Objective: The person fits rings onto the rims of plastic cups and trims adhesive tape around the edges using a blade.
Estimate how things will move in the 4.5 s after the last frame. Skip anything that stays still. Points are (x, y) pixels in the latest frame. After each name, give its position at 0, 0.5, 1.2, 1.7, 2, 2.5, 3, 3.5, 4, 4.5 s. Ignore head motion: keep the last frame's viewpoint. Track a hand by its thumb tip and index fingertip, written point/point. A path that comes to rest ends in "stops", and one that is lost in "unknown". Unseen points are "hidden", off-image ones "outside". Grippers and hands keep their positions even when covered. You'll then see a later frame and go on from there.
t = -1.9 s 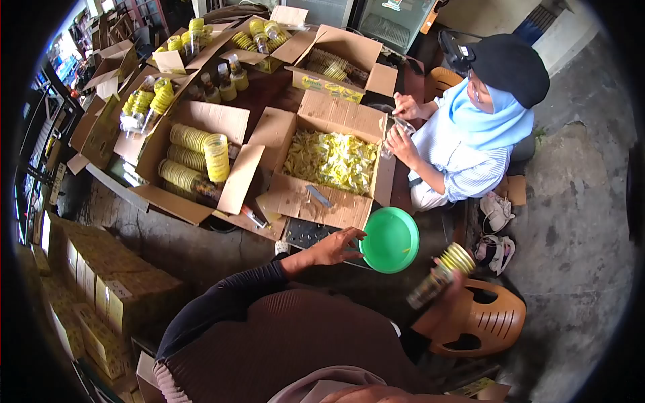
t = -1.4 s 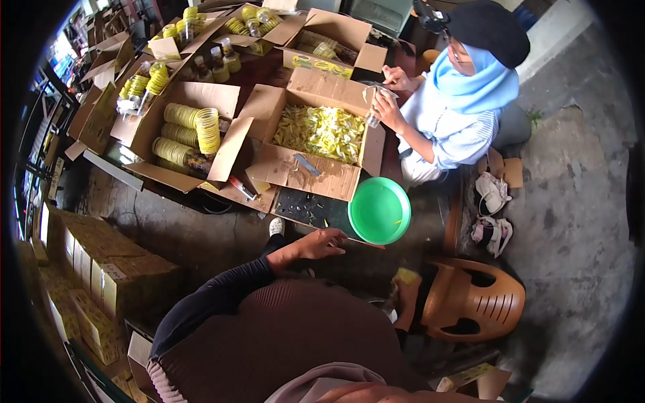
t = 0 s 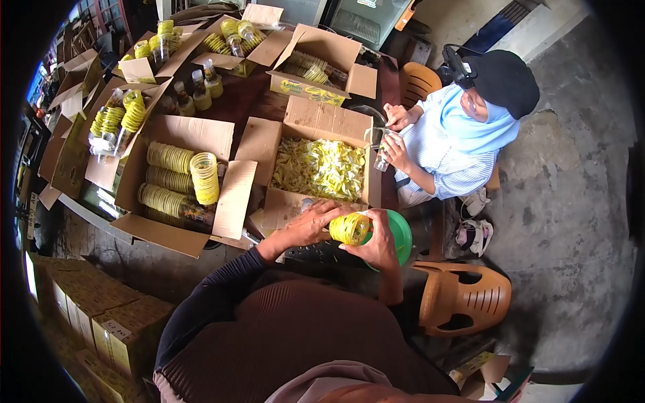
short stack of yellow-rimmed plastic cups: (346, 229) (339, 217) (319, 182) (298, 123) (296, 130) stops
single printed plastic cup with yellow rim: hidden hidden (365, 185) (377, 217) (368, 211) (329, 203) (331, 207) (323, 189) (291, 159) hidden
tall stack of yellow-rimmed plastic cups: (205, 180) (205, 180) (205, 180) (205, 180) (205, 180) (205, 180) (204, 177) (183, 162) (254, 161) (292, 161)
left hand: (332, 235)/(352, 208) (322, 229)/(343, 199) (309, 197)/(311, 160) (303, 134)/(289, 107) (292, 145)/(280, 120) (252, 167)/(237, 147) (219, 189)/(186, 172) (203, 169)/(172, 158) (251, 168)/(241, 138) (289, 171)/(279, 134)
right hand: (343, 242)/(366, 211) (339, 235)/(354, 201) (361, 201)/(377, 169) (376, 230)/(391, 209) (367, 224)/(380, 203) (330, 213)/(338, 184) (331, 219)/(343, 193) (318, 199)/(336, 175) (306, 187)/(307, 167) (319, 198)/(308, 178)

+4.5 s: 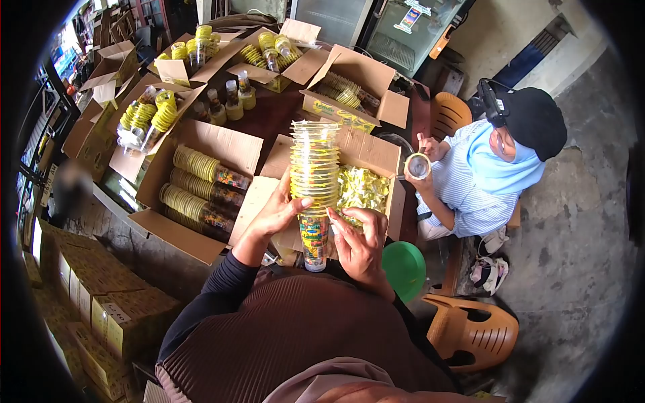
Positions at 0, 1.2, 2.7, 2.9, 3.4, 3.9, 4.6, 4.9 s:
tall stack of yellow-rimmed plastic cups: (315, 187) (323, 185) (334, 194) (336, 194) (339, 194) (341, 192) (322, 195) (256, 147)
left hand: (311, 198)/(305, 159) (322, 199)/(314, 160) (335, 216)/(326, 168) (334, 219)/(325, 168) (336, 223)/(325, 169) (337, 221)/(326, 166) (327, 220)/(310, 174) (268, 173)/(242, 136)
right hand: (337, 228)/(329, 208) (344, 218)/(336, 193) (355, 218)/(350, 193) (358, 217)/(355, 191) (364, 213)/(360, 186) (366, 207)/(363, 183) (355, 194)/(351, 167) (353, 190)/(350, 168)

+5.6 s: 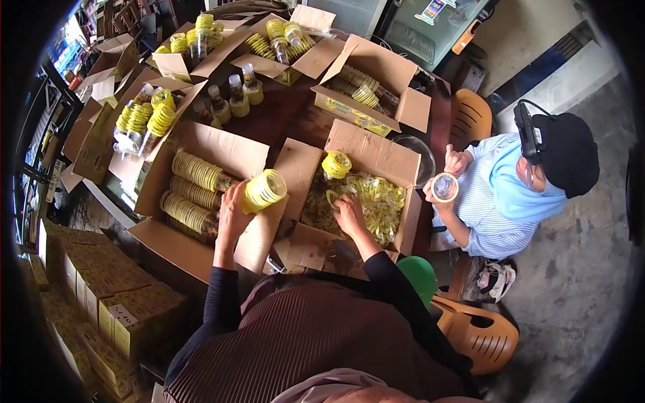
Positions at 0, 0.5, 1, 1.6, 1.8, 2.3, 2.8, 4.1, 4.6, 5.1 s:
single printed plastic cup with yellow rim: (333, 199) (336, 215) (337, 203) (343, 217) (347, 229) (353, 262) (353, 285) (358, 344) (370, 359) (374, 364)
left hand: (254, 208)/(246, 177) (292, 214)/(289, 168) (350, 226)/(351, 204) (353, 239)/(353, 211) (347, 241)/(347, 213) (347, 279)/(350, 243) (352, 307)/(357, 278) (357, 353)/(353, 331) (366, 368)/(371, 349) (376, 370)/(381, 361)
right hand: (332, 210)/(335, 201) (348, 223)/(355, 215) (370, 240)/(385, 220) (379, 206)/(384, 197) (373, 223)/(383, 211) (363, 254)/(368, 250) (362, 276)/(369, 275) (403, 325)/(399, 321) (378, 353)/(383, 351) (390, 353)/(383, 348)

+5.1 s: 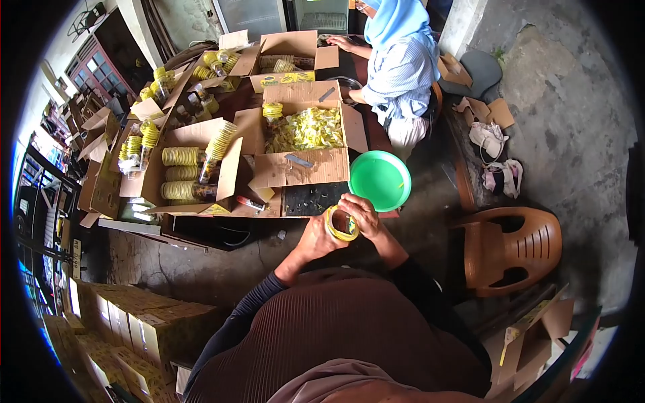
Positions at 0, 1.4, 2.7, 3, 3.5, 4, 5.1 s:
single printed plastic cup with yellow rim: (341, 225) (366, 233) (369, 226) (373, 227) (376, 219) (351, 201) (264, 144)
left hand: (349, 234)/(344, 217) (359, 234)/(365, 232) (367, 237)/(371, 208) (376, 240)/(373, 220) (378, 227)/(374, 207) (345, 201)/(347, 184) (269, 152)/(260, 132)
right hand: (345, 200)/(343, 205) (370, 217)/(370, 219) (373, 211)/(380, 212) (376, 216)/(378, 216) (383, 198)/(380, 208) (354, 181)/(346, 182) (296, 132)/(289, 125)

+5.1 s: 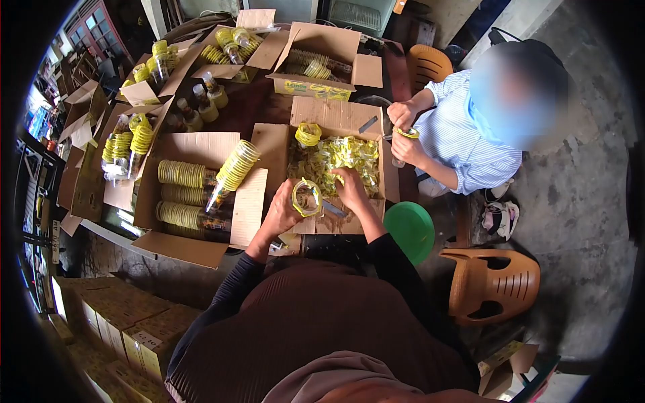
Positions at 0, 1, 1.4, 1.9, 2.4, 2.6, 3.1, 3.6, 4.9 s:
single printed plastic cup with yellow rim: (305, 198) (301, 185) (306, 186) (299, 185) (301, 186) (302, 186) (301, 189) (306, 185) (311, 189)
flat metal cutter blade: (334, 210) (337, 185) (327, 201) (349, 193) (344, 208) (344, 209) (347, 202) (330, 190) (328, 197)
left hand: (310, 209)/(300, 181) (303, 196)/(293, 170) (305, 199)/(297, 170) (301, 195)/(292, 169) (302, 197)/(294, 173) (304, 197)/(297, 173) (304, 200)/(297, 174) (303, 197)/(299, 170) (318, 200)/(315, 183)
right hand: (337, 178)/(331, 168) (349, 187)/(353, 183) (334, 205)/(337, 197) (345, 201)/(347, 199) (342, 213)/(342, 212) (349, 215)/(354, 211) (351, 201)/(353, 195) (340, 192)/(342, 187) (335, 200)/(333, 197)

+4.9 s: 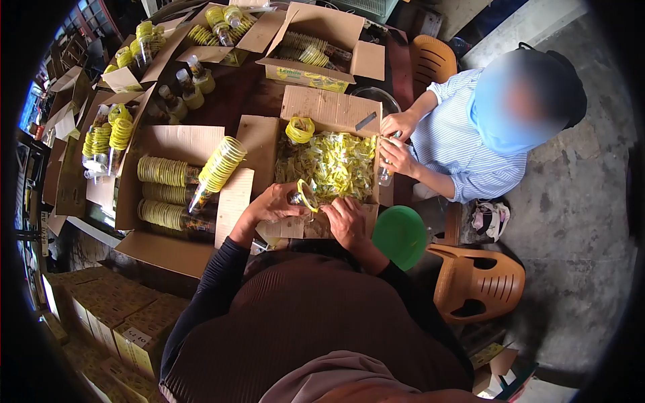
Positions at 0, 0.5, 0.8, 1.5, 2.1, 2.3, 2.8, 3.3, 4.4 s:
flat metal cutter blade: (319, 207) (317, 205) (323, 198) (328, 206) (327, 203) (324, 201) (330, 204) stops
left hand: (308, 211)/(305, 191) (305, 208)/(305, 194) (305, 199)/(309, 178) (314, 211)/(302, 174) (315, 206)/(313, 192) (309, 202)/(305, 191) (306, 199)/(310, 192) (310, 201)/(310, 184) (300, 198)/(303, 177)
right hand: (327, 210)/(325, 206) (326, 206)/(326, 205) (332, 198)/(333, 197) (339, 208)/(339, 206) (334, 205)/(333, 203) (330, 201)/(333, 201) (339, 206)/(339, 204) (341, 207)/(344, 207) (343, 211)/(345, 210)

